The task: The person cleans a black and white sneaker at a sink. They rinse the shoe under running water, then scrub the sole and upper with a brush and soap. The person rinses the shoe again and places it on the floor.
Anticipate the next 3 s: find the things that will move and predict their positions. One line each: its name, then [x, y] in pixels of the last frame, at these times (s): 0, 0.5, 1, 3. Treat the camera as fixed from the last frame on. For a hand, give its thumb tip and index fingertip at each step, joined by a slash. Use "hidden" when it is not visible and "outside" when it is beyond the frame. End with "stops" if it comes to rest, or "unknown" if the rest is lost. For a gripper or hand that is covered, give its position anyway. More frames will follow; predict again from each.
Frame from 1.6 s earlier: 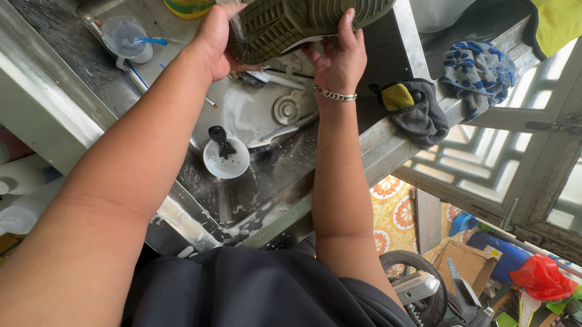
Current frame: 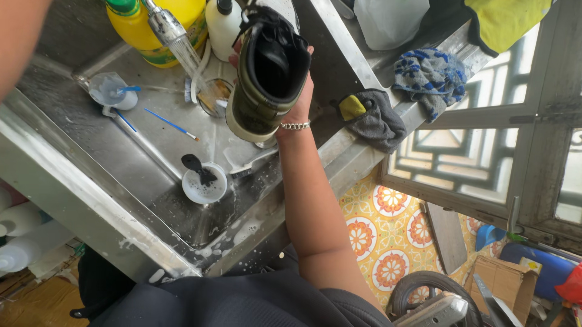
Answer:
black and white sneaker with olive sole: [268, 71] [263, 78] [159, 184] [80, 272]
right hand: [311, 49]/[270, 40] [303, 57]/[251, 49] [203, 136]/[184, 147] unknown

